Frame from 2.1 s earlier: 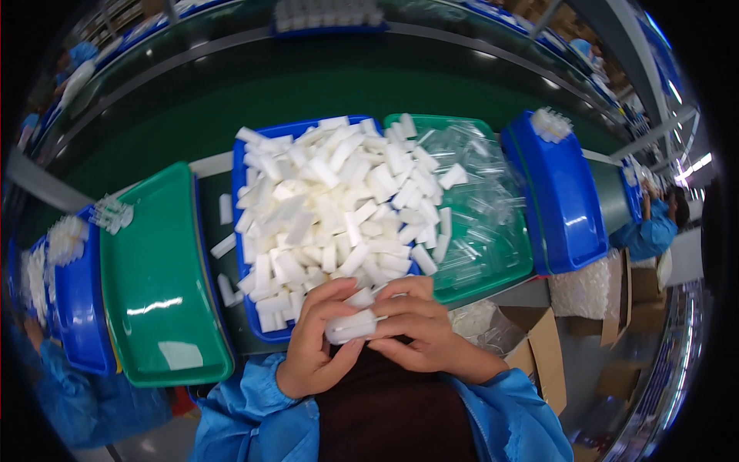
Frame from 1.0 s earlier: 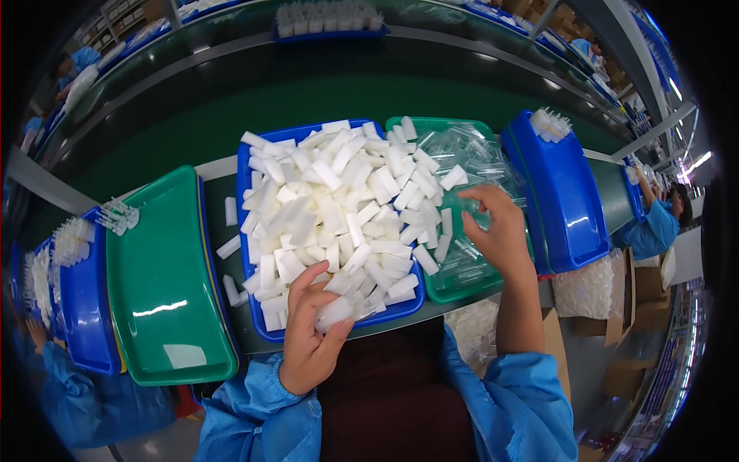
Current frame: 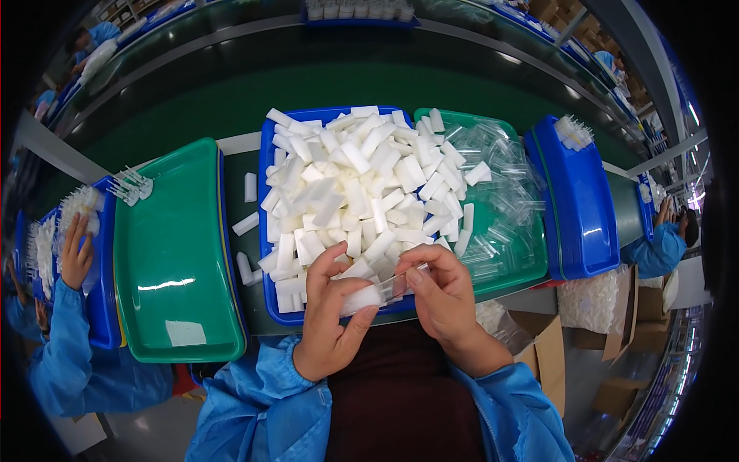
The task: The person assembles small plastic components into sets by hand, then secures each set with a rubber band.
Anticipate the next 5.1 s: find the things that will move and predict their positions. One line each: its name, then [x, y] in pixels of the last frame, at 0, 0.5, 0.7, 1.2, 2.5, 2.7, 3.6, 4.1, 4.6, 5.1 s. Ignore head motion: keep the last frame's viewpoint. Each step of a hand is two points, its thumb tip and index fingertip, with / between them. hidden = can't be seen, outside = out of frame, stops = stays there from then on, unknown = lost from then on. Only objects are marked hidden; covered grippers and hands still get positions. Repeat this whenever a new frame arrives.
round plastic holder with white foam wedges: [361, 291] [354, 286] [352, 287] [359, 288] [365, 301] [367, 304] [369, 304] [369, 308] [369, 295] [362, 289]
clear plastic sleeve: [401, 284] [396, 283] [394, 285] [385, 286] [377, 313] [375, 318] hidden hidden hidden hidden
clear plastic sleeve: hidden hidden hidden hidden hidden hidden hidden hidden [515, 183] [411, 267]
left hand: [373, 308]/[368, 283] [367, 298]/[360, 279] [366, 296]/[360, 280] [372, 300]/[369, 287] [384, 389]/[334, 277] [370, 388]/[336, 287] [370, 317]/[370, 298] [376, 319]/[373, 300] [379, 314]/[375, 290] [376, 308]/[374, 285]
right hand: [411, 276]/[402, 256] [402, 283]/[402, 271] [403, 286]/[405, 274] [403, 282]/[402, 267] [386, 318]/[385, 301] [387, 321]/[388, 304] [491, 194]/[493, 175] [492, 192]/[492, 170] [504, 180]/[509, 163] [415, 288]/[409, 268]

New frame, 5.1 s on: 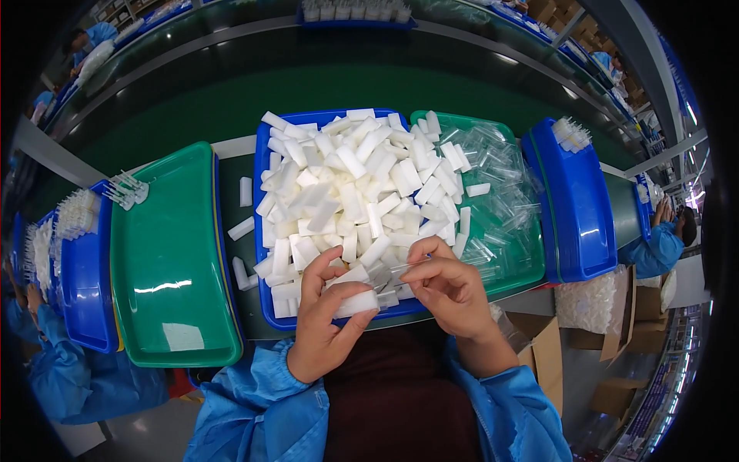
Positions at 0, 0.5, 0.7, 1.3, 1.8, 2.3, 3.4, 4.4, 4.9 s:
clear plastic sleeve: [406, 273] [398, 283] [399, 288] [397, 286] [405, 297] [403, 296] hidden hidden hidden
left hand: [372, 313]/[370, 291] [371, 311]/[368, 288] [371, 310]/[368, 287] [373, 309]/[369, 291] [378, 313]/[372, 295] [381, 320]/[367, 284] [367, 325]/[362, 307] [367, 310]/[366, 286] [366, 305]/[363, 281]
right hand: [411, 293]/[405, 273] [396, 294]/[401, 251] [399, 296]/[403, 268] [403, 295]/[404, 268] [413, 302]/[408, 285] [403, 303]/[402, 284] [476, 226]/[480, 207] [399, 281]/[404, 246] [395, 286]/[393, 242]

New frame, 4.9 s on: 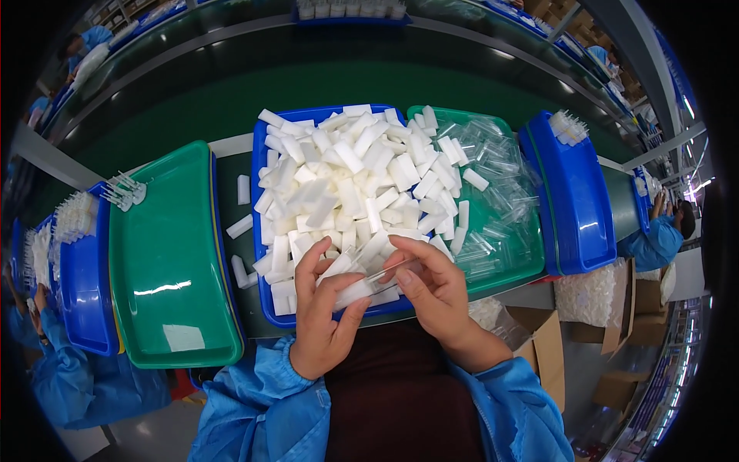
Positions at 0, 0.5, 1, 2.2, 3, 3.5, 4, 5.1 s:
round plastic holder with white foam wedges: [351, 285] [351, 284] [352, 284] [356, 298] [373, 282] [373, 284] [372, 287] [364, 295]
clear plastic sleeve: [393, 275] [392, 279] [391, 284] [372, 308] hidden hidden hidden hidden
left hand: [366, 300]/[362, 276] [362, 297]/[358, 275] [363, 298]/[364, 290] [363, 318]/[348, 278] [364, 302]/[364, 282] [370, 301]/[375, 280] [380, 307]/[377, 281] [366, 307]/[364, 294]
right hand: [395, 280]/[391, 237] [390, 290]/[398, 263] [394, 291]/[400, 268] [370, 319]/[372, 298] [389, 301]/[395, 271] [379, 300]/[386, 281] [385, 287]/[378, 278] [486, 209]/[496, 192]

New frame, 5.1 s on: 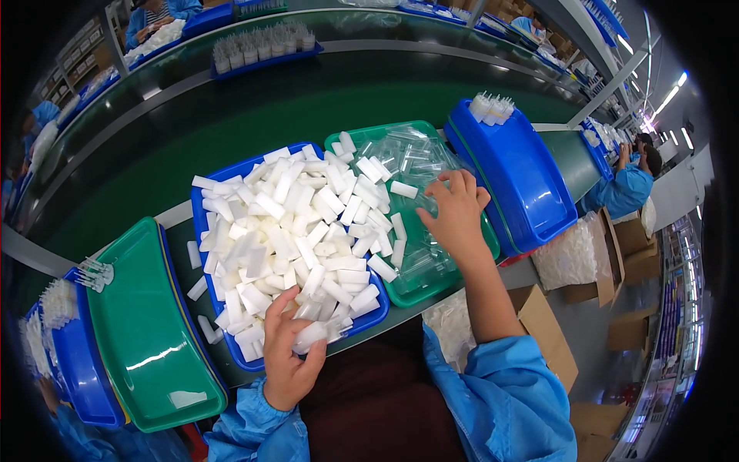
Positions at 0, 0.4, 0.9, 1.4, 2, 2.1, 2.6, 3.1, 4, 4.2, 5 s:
round plastic holder with white foam wedges: [316, 328] [306, 319] [305, 320] [304, 319] [302, 317] [302, 317] [304, 318] [307, 319] [301, 329] [309, 327] [308, 317]
clear plastic sleeve: hidden [426, 205] [342, 291] [336, 301] [338, 309] [337, 308] [338, 309] [342, 306] [341, 319] [340, 314] [386, 284]
left hand: [322, 338]/[315, 327] [311, 333]/[308, 314] [316, 334]/[310, 314] [317, 331]/[308, 310] [306, 327]/[307, 312] [307, 326]/[308, 313] [316, 328]/[315, 317] [319, 331]/[313, 315] [316, 350]/[300, 314] [327, 339]/[307, 318] [318, 330]/[307, 320]
right hand: [424, 214]/[428, 196] [422, 218]/[419, 199] [344, 302]/[338, 265] [341, 305]/[333, 283] [339, 317]/[339, 297] [340, 317]/[339, 296] [343, 316]/[340, 295] [346, 311]/[339, 294] [343, 326]/[338, 308] [344, 323]/[338, 302] [385, 271]/[387, 266]

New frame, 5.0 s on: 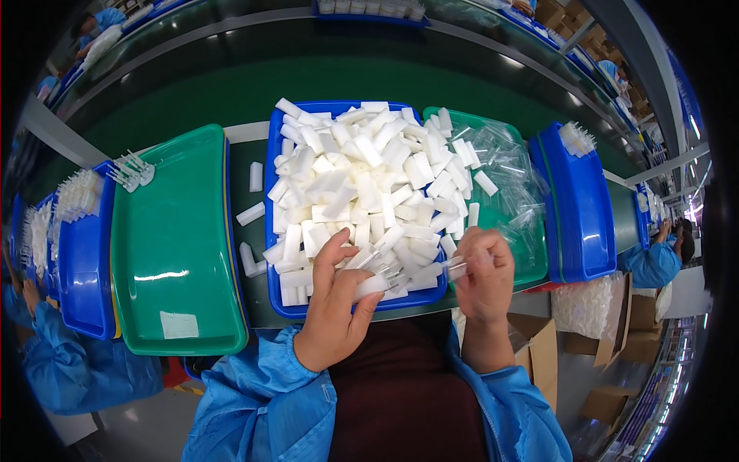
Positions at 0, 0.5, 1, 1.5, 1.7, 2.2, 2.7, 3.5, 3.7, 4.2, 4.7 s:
round plastic holder with white foam wedges: [372, 276] [372, 276] [374, 278] [373, 277] [372, 277] [372, 277] [369, 274] [373, 280] [374, 280] [358, 287] [357, 289]
clear plastic sleeve: [464, 266] [421, 261] [406, 274] [407, 271] [409, 271] [409, 275] [405, 277] [409, 281] [412, 282] [387, 292] [367, 302]
left hand: [377, 292]/[372, 278] [378, 293]/[375, 272] [378, 296]/[378, 276] [380, 295]/[377, 275] [379, 295]/[379, 273] [381, 294]/[378, 273] [376, 289]/[373, 272] [380, 294]/[380, 281] [382, 298]/[379, 278] [353, 374]/[314, 267] [350, 378]/[305, 276]
right hand: [467, 253]/[470, 248] [426, 267]/[426, 234] [421, 267]/[413, 247] [417, 270]/[418, 242] [414, 273]/[414, 248] [416, 280]/[416, 257] [412, 283]/[413, 263] [414, 284]/[412, 265] [413, 287]/[415, 269] [393, 301]/[397, 286] [385, 309]/[390, 297]

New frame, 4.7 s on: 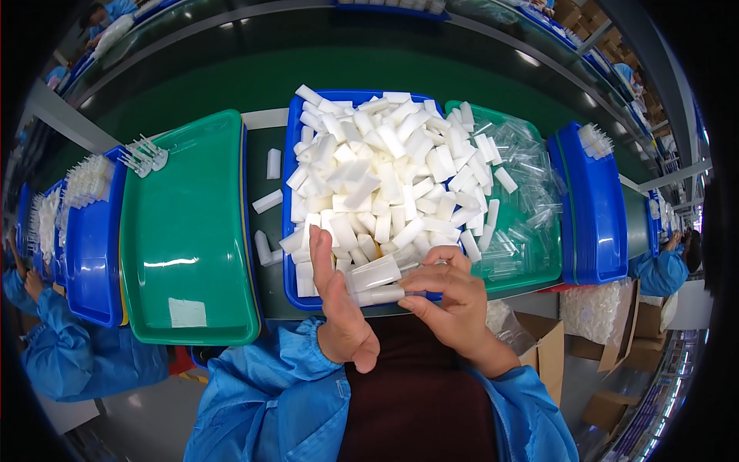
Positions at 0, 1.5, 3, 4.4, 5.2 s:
round plastic holder with white foam wedges: [375, 282] [400, 322] [328, 272] [346, 305] [346, 342]
yellow rubber band: hidden hidden [387, 245] [387, 245] [399, 327]
left hand: [365, 373]/[324, 267] [403, 324]/[414, 290] [365, 283]/[347, 254] [371, 344]/[374, 301] [351, 387]/[374, 355]
right hand: [401, 302]/[408, 291] [386, 352]/[389, 310] [398, 247]/[401, 240] [394, 286]/[380, 263] [396, 308]/[392, 307]

